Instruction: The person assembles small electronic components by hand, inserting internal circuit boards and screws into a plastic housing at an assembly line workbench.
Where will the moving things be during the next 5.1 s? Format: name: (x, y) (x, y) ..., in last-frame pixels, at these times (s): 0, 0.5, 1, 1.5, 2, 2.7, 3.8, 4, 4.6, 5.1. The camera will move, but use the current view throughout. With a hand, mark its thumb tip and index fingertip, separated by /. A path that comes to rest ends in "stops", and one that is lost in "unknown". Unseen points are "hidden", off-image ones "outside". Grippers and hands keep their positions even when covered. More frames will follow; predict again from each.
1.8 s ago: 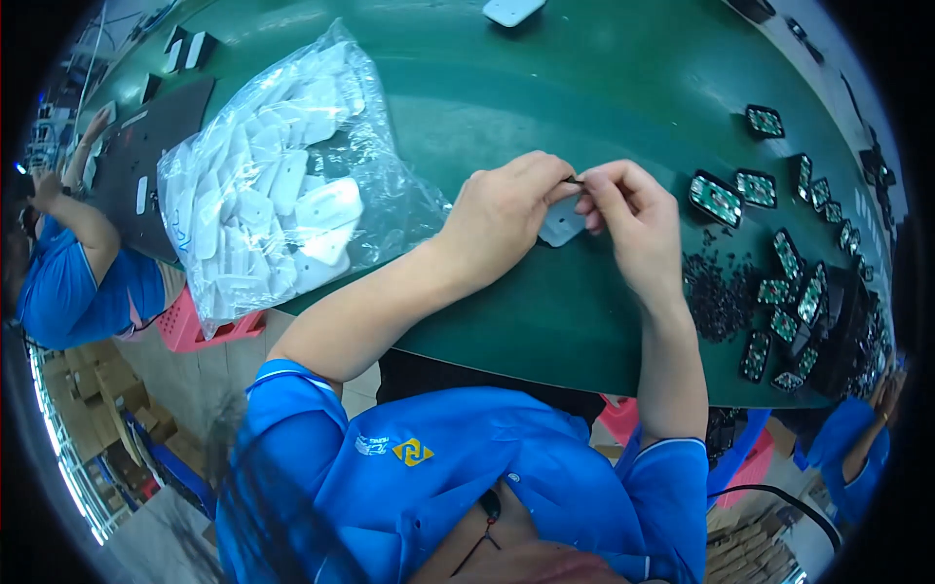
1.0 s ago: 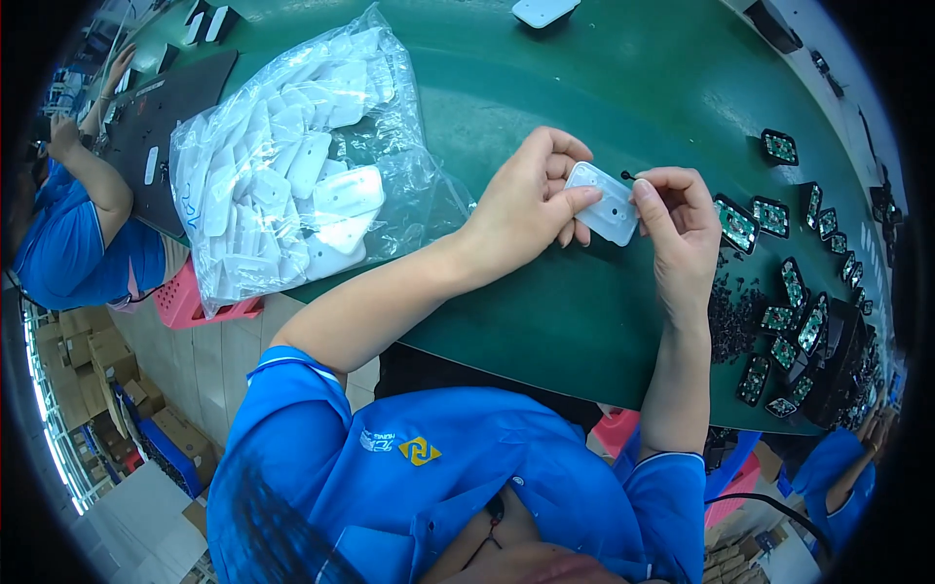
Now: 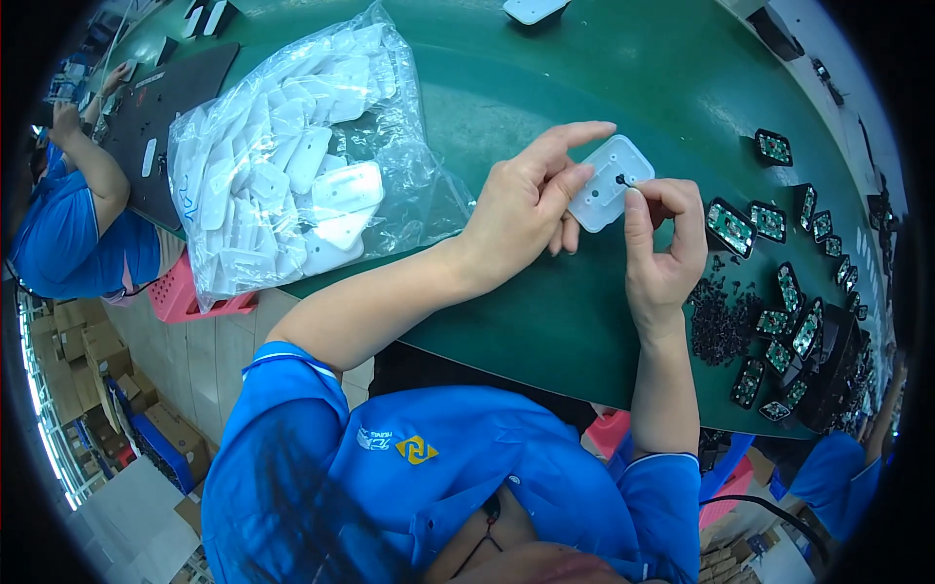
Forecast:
white plastic cover: (609, 182) (618, 177) (617, 169) (618, 168) (617, 180) (616, 197) (569, 182) (568, 157) (553, 182) hidden
small black pin: (624, 181) (618, 194) (625, 176) (612, 183) (599, 190) (602, 201) (571, 161) (565, 154) hidden hidden
black housing with circuit board: (773, 147) (773, 147) (773, 147) (773, 147) (773, 147) (773, 147) (677, 172) (651, 215) (593, 180) (556, 182)
left hand: (586, 171)/(605, 147) (600, 196)/(621, 180) (602, 198)/(603, 144) (597, 187)/(603, 176) (590, 198)/(595, 181) (592, 201)/(595, 189) (577, 223)/(562, 149) (551, 197)/(559, 135) (516, 186)/(560, 128) (508, 197)/(548, 160)
right hand: (630, 194)/(643, 189) (620, 201)/(624, 202) (630, 190)/(637, 190) (619, 195)/(632, 197) (605, 201)/(621, 208) (612, 210)/(627, 213) (651, 186)/(674, 161) (651, 237)/(666, 189) (611, 209)/(613, 160) (589, 212)/(579, 164)

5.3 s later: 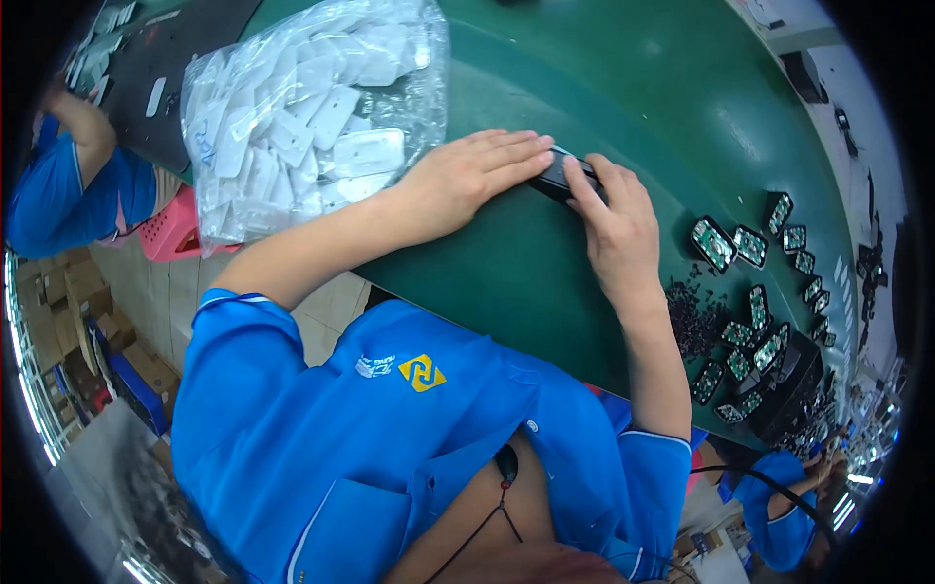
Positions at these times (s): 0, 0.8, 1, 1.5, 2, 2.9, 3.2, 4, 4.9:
white plastic cover: hidden hidden hidden (576, 167) (636, 42) (631, 34) stops
black housing with circuit board: (564, 174) (569, 176) (571, 176) (595, 159) (629, 58) (625, 48) stops
clear bag of white covers: (310, 124) (310, 124) (310, 124) (310, 124) (310, 124) (312, 120) (314, 119) (304, 119) (334, 97)
small black pin: hidden hidden hidden hidden hidden (609, 234) (604, 234) (591, 220) (606, 220)
left hand: (505, 183)/(546, 156) (505, 177)/(557, 160) (504, 174)/(554, 160) (546, 156)/(570, 126) (618, 26)/(604, 34) (280, 102)/(296, 80) (331, 149)/(354, 129) (326, 28)/(332, 15) (497, 186)/(540, 150)
right hand: (583, 200)/(572, 165) (583, 203)/(579, 167) (585, 202)/(577, 165) (592, 175)/(609, 144) (663, 316)/(676, 311) (614, 242)/(616, 235) (611, 242)/(612, 237) (597, 224)/(598, 227) (614, 227)/(593, 228)

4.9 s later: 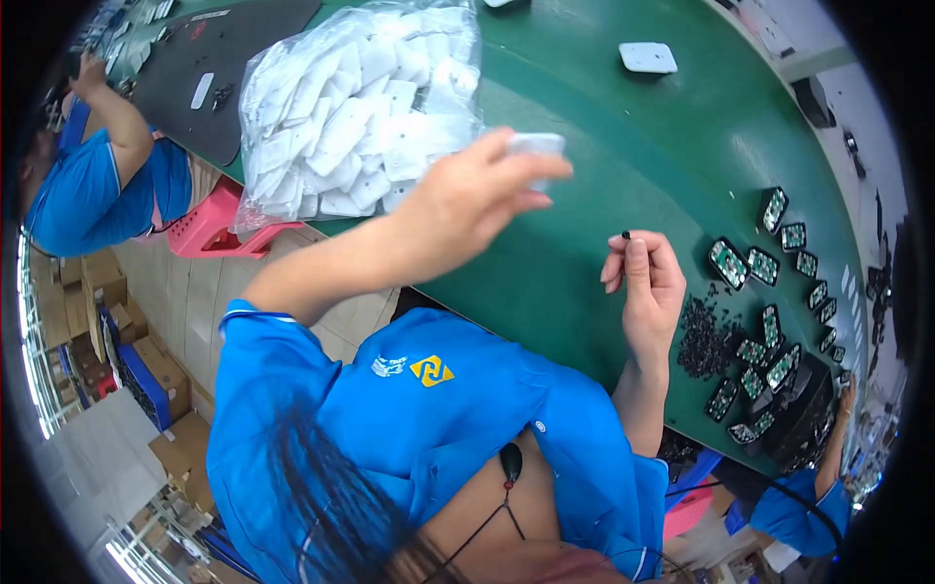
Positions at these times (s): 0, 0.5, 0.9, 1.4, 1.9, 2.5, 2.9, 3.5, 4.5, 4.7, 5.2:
white plastic cover: (533, 155) (627, 243) (625, 245) (623, 249) (607, 245) (616, 250) (630, 278) (645, 292) (676, 293) (673, 290) (665, 287)
small black pin: (625, 235) (637, 259) (655, 257) (639, 255) (611, 251) (617, 254) (650, 281) (653, 305) (670, 298) (663, 295) (649, 299)
left hand: (525, 199)/(567, 165) (622, 262)/(640, 255) (623, 235)/(627, 201) (625, 245)/(632, 236) (600, 253)/(612, 250) (614, 257)/(624, 252) (615, 285)/(640, 242) (634, 286)/(637, 281) (662, 298)/(662, 294) (659, 301)/(660, 294) (645, 292)/(654, 286)
right hand: (633, 242)/(613, 243) (642, 264)/(643, 264) (657, 269)/(659, 266) (642, 266)/(642, 265) (623, 265)/(627, 266) (629, 276)/(627, 274) (656, 297)/(655, 290) (659, 315)/(667, 319) (672, 309)/(684, 313) (668, 305)/(679, 311) (653, 299)/(676, 303)

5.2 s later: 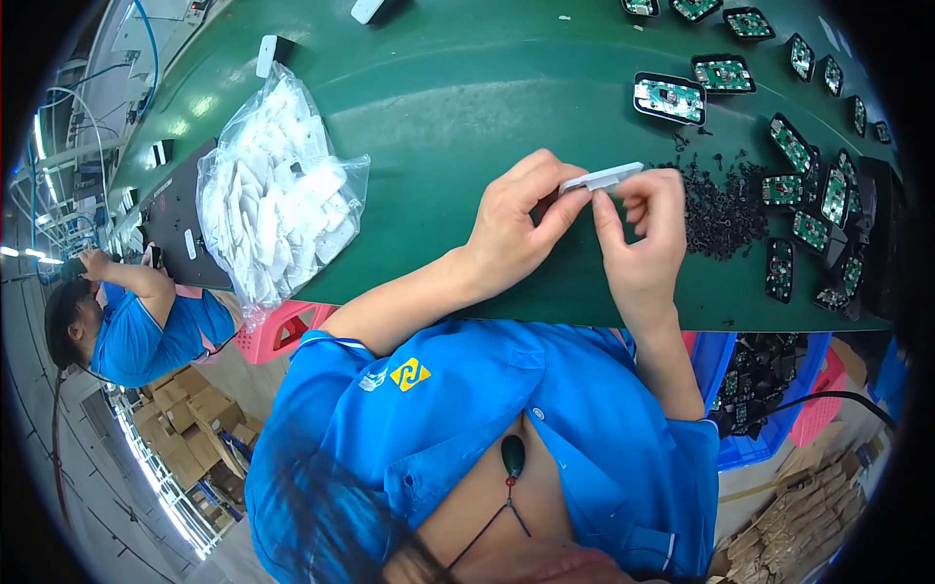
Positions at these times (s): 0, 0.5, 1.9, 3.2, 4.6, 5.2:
white plastic cover: (600, 178) (584, 213) (480, 116) (487, 153) hidden (488, 148)
small black pin: (588, 203) (576, 217) (484, 110) (494, 152) stops
black housing with circuit board: (640, 4) (640, 4) (482, 86) (459, 116) stops
left hand: (579, 197)/(585, 185) (565, 227)/(571, 211) (490, 141)/(454, 85) (479, 173)/(470, 112) unknown
right hand: (598, 199)/(623, 188) (583, 224)/(593, 214) (553, 99)/(535, 49) (507, 150)/(501, 142) stops

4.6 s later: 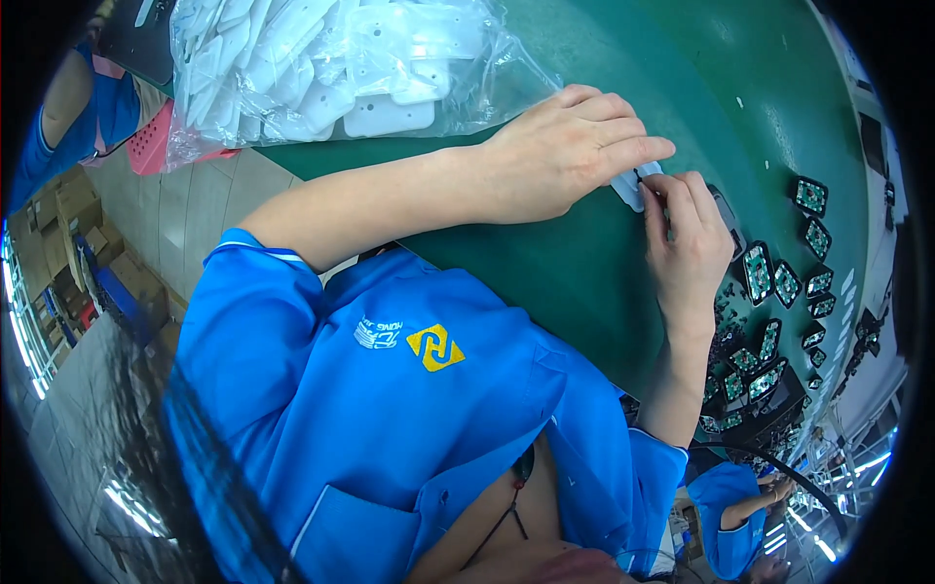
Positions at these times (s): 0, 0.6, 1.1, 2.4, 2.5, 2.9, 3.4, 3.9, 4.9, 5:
white plastic cover: hidden (641, 178) (634, 178) (603, 149) (609, 147) (633, 140) (661, 132) outside (720, 2) (720, 2)
black housing with circuit board: (726, 222) (726, 222) (726, 222) (639, 174) (623, 169) (612, 163) (685, 144) (683, 4) (707, 13) (707, 13)
right hand: (646, 190)/(652, 188) (650, 192)/(650, 179) (649, 193)/(643, 168) (637, 195)/(662, 159) (628, 188)/(649, 151) (616, 185)/(629, 149) (694, 172)/(707, 160) (726, 301)/(731, 305) (722, 316)/(729, 316) (723, 315)/(728, 318)

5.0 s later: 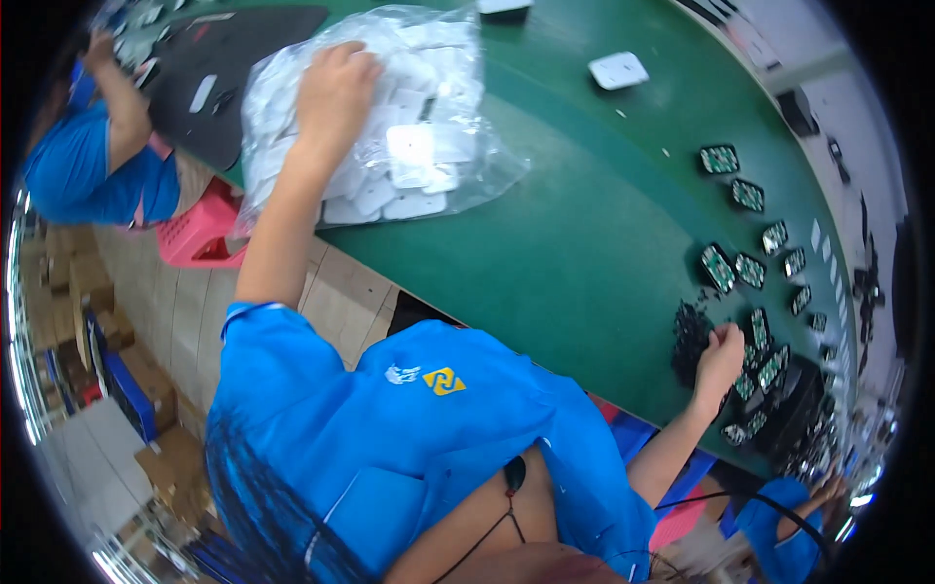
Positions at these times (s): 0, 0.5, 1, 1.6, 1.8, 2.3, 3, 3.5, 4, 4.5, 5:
white plastic cover: hidden (609, 232) (643, 291) (649, 253) (659, 264) (654, 267) (634, 280) (595, 214) (601, 219) (612, 222) hidden
small black pin: hidden hidden (658, 280) (653, 273) (649, 271) (640, 270) (622, 280) (594, 207) (605, 215) (617, 225) hidden
black housing with circuit board: (719, 159) (719, 159) (719, 159) (719, 159) (719, 159) (719, 159) (719, 159) (719, 159) (694, 167) (670, 257) (612, 219)
left hand: (376, 69)/(370, 63) (592, 227)/(621, 211) (650, 277)/(658, 273) (638, 260)/(639, 250) (638, 264)/(641, 258) (636, 277)/(637, 269) (620, 280)/(617, 276) (591, 181)/(591, 176) (602, 247)/(600, 187) (570, 208)/(610, 188) (568, 205)/(613, 187)
right hand: (715, 335)/(720, 335) (704, 298)/(712, 288) (664, 288)/(670, 284) (658, 285)/(667, 285) (654, 283)/(663, 287) (638, 277)/(648, 288) (630, 288)/(644, 284) (697, 176)/(711, 150) (680, 172)/(697, 155) (663, 264)/(686, 242) (621, 237)/(629, 205)

